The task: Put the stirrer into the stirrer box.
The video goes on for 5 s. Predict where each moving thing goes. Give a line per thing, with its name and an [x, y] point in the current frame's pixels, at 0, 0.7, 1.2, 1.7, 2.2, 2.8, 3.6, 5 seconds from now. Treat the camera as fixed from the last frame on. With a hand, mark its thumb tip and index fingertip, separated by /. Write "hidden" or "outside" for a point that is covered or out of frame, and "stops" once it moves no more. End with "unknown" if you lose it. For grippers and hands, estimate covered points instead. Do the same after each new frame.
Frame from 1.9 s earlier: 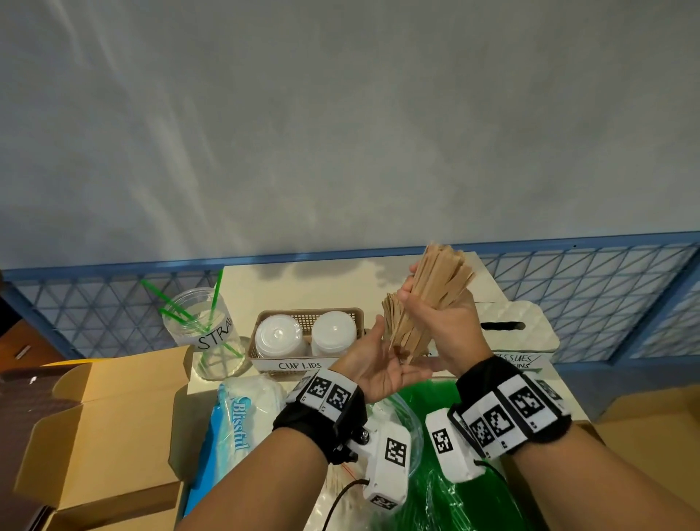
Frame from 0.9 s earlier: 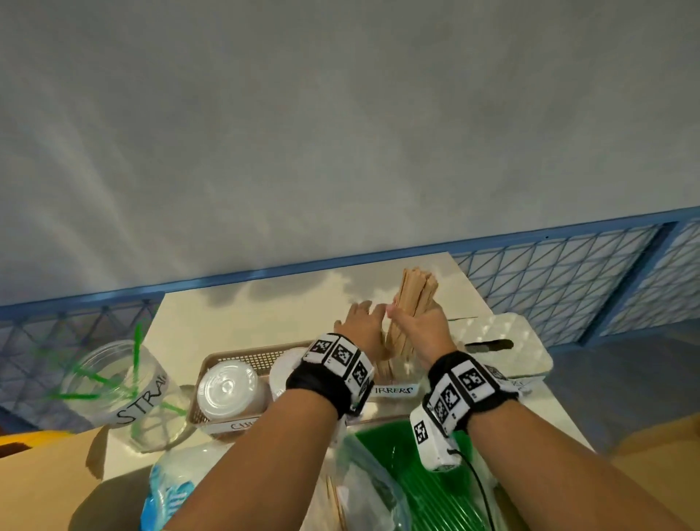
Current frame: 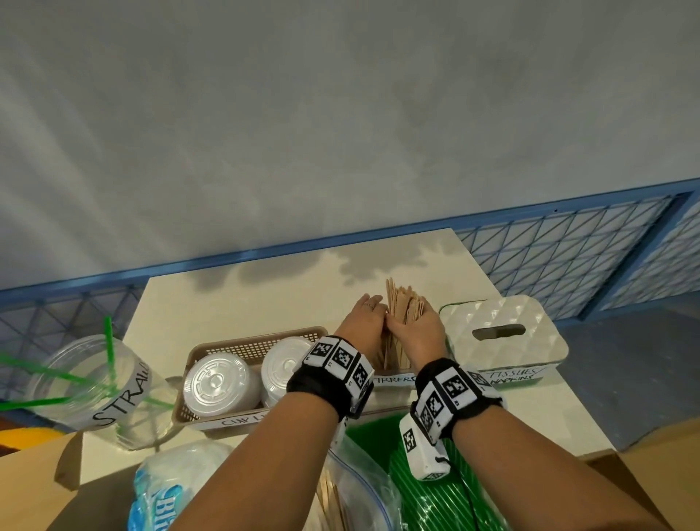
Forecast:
bundle of wooden stirrers: [401, 325] [395, 334] [392, 342] [392, 342] hidden hidden hidden hidden
bundle of wooden stirrers: [330, 506] [330, 506] [330, 506] [330, 506] [330, 506] [321, 496] [328, 481] [353, 445]
clear zip bag with white label: [355, 490] [355, 490] [355, 490] [355, 490] [346, 488] [328, 475] [330, 471] [343, 437]
left hand: [383, 323]/[385, 302] [389, 313]/[395, 283] [390, 328]/[388, 291] [384, 309]/[390, 284] [320, 428]/[290, 394] [290, 507]/[302, 513] [296, 472]/[297, 496] [330, 446]/[307, 433]
right hand: [386, 312]/[397, 301] [396, 300]/[392, 287] [391, 301]/[395, 282] [390, 296]/[405, 273] [321, 495]/[325, 506] [293, 525]/outside [306, 489]/[288, 508] [325, 491]/[333, 439]

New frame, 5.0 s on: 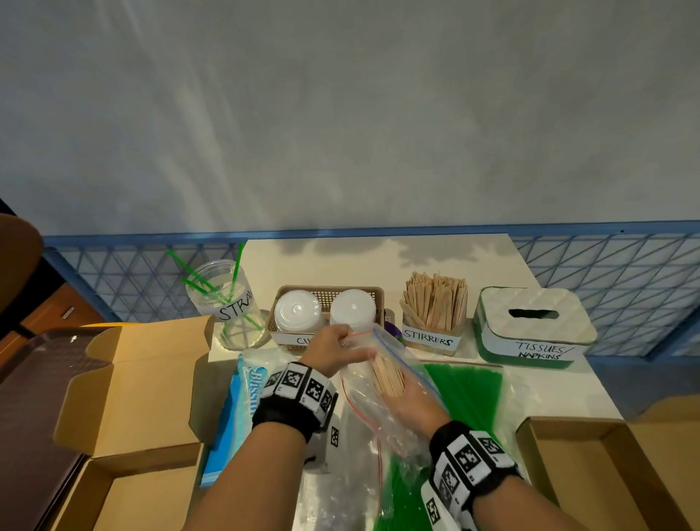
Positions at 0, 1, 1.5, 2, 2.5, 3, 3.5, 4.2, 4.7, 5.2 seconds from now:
bundle of wooden stirrers: [392, 383] [438, 342] [439, 292] [442, 309] [471, 272] [450, 288] [443, 299] [443, 304] hidden hidden
clear zip bag with white label: [381, 394] [366, 425] [366, 442] stops
left hand: [380, 355]/[362, 348] [360, 364]/[352, 342] [392, 306]/[443, 337] [414, 315]/[443, 332] [415, 277]/[409, 245] [426, 330]/[438, 272] [430, 327]/[439, 277] [461, 271]/[469, 257] [461, 277]/[474, 270] [458, 284]/[468, 268]
right hand: [370, 388]/[379, 361] [430, 306]/[437, 308] [421, 258]/[427, 254] [418, 300]/[421, 291] [450, 263]/[454, 262] [429, 283]/[439, 273] [423, 300]/[434, 289] [431, 298]/[445, 285] [449, 296]/[456, 286] [451, 293]/[471, 270]

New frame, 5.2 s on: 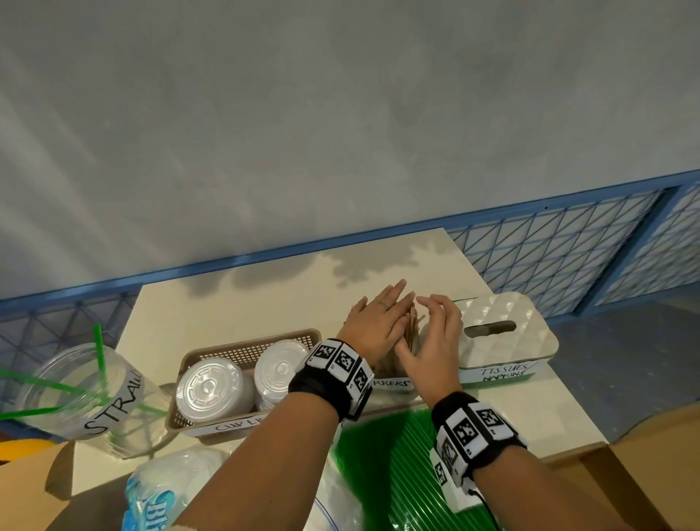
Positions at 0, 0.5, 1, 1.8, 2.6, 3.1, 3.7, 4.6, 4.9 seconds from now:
left hand: [405, 316]/[413, 291] [414, 316]/[404, 289] [347, 388]/[348, 288] [387, 316]/[358, 288] [382, 318]/[381, 319] [385, 314]/[376, 298] [384, 316]/[367, 295] [345, 361]/[351, 358] [348, 354]/[353, 351]
right hand: [398, 329]/[416, 297] [412, 317]/[418, 285] [357, 359]/[382, 285] [374, 355]/[391, 287] [382, 328]/[383, 294] [391, 326]/[387, 295] [392, 318]/[399, 286] [409, 356]/[410, 359] [389, 340]/[384, 337]

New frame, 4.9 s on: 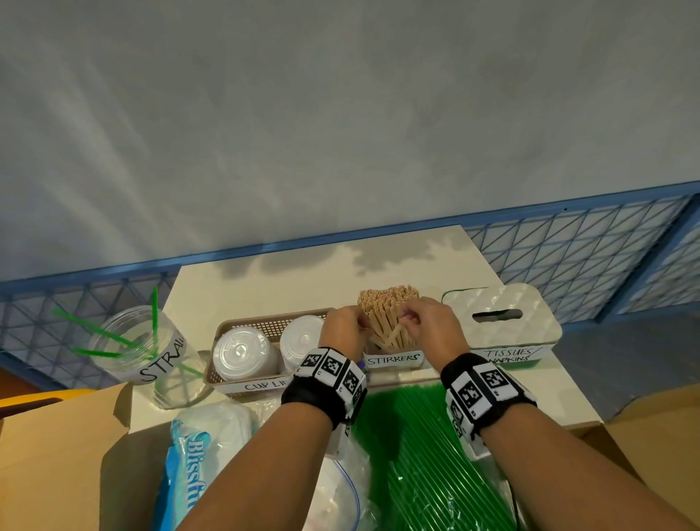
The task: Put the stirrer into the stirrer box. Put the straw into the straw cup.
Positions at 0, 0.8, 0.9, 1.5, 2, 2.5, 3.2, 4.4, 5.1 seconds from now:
clear zip bag with white label: [341, 482] [341, 482] [341, 482] [325, 488] [315, 458] [338, 381] [359, 373] [328, 437] [328, 339]
left hand: [363, 328]/[368, 327] [359, 314]/[363, 307] [360, 317]/[361, 309] [351, 485]/[319, 482] [312, 463]/[311, 459] [277, 413]/[263, 421] [246, 403]/[220, 436] [285, 402]/[275, 391] [216, 355]/[235, 365]
right hand: [402, 317]/[397, 315] [386, 312]/[379, 316] [381, 313]/[371, 316] [341, 468]/[331, 414] [325, 408]/[313, 385] [398, 325]/[396, 333] [442, 287]/[432, 317] [315, 367]/[311, 314] [456, 247]/[434, 281]

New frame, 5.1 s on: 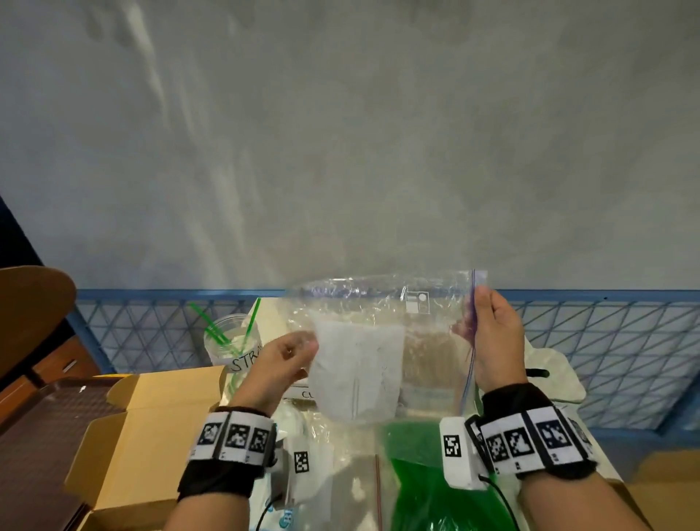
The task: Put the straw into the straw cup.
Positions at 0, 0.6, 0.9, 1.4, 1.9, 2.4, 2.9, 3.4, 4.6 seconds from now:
clear zip bag with white label: [385, 345] [367, 330] [381, 320] [389, 315] [403, 322] [378, 334] [350, 355] [368, 360] [441, 418]
left hand: [313, 336]/[323, 346] [263, 303]/[282, 323] [329, 343]/[336, 338] [295, 327]/[300, 329] [276, 327]/[279, 330] [329, 333]/[332, 331] [303, 313]/[313, 316] [312, 353]/[318, 325] [357, 345]/[308, 316]
right hand: [482, 285]/[465, 303] [448, 324]/[440, 339] [454, 317]/[442, 331] [459, 322]/[443, 334] [481, 325]/[465, 337] [447, 341]/[432, 345] [400, 355]/[410, 320] [428, 354]/[424, 327] [404, 394]/[394, 366]

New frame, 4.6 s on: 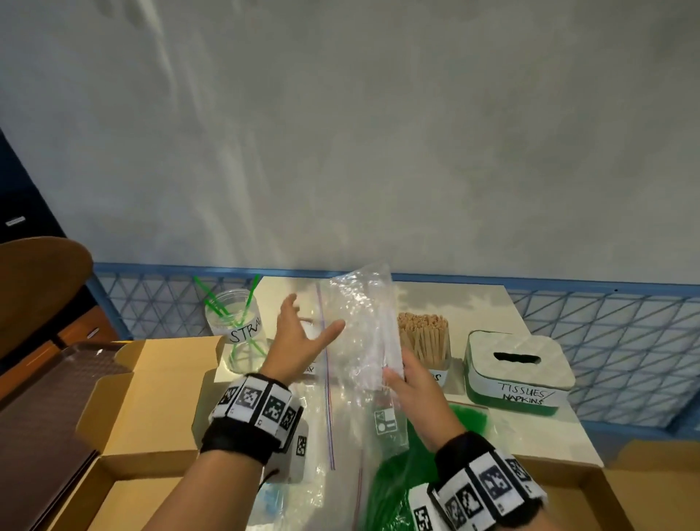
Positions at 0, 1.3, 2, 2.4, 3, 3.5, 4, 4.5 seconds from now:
clear zip bag with white label: [361, 367] [286, 436] [245, 432] [296, 437] stops
zip bag of green straws: [421, 465] [421, 465] [402, 479] [415, 481] [421, 459] [416, 435] [325, 388] [289, 379]
left hand: [341, 318]/[298, 290] [302, 466]/[303, 441] [356, 451]/[359, 421] [407, 508]/[387, 460] [388, 446]/[372, 433] [368, 363]/[368, 370] [319, 328]/[309, 326] [377, 443]/[370, 386]
right hand: [383, 367]/[375, 340] [347, 485]/[351, 431] [379, 435]/[405, 399] [424, 476]/[483, 439] [439, 437]/[466, 405] [438, 430]/[464, 368] [385, 369]/[412, 328] [347, 349]/[340, 357]

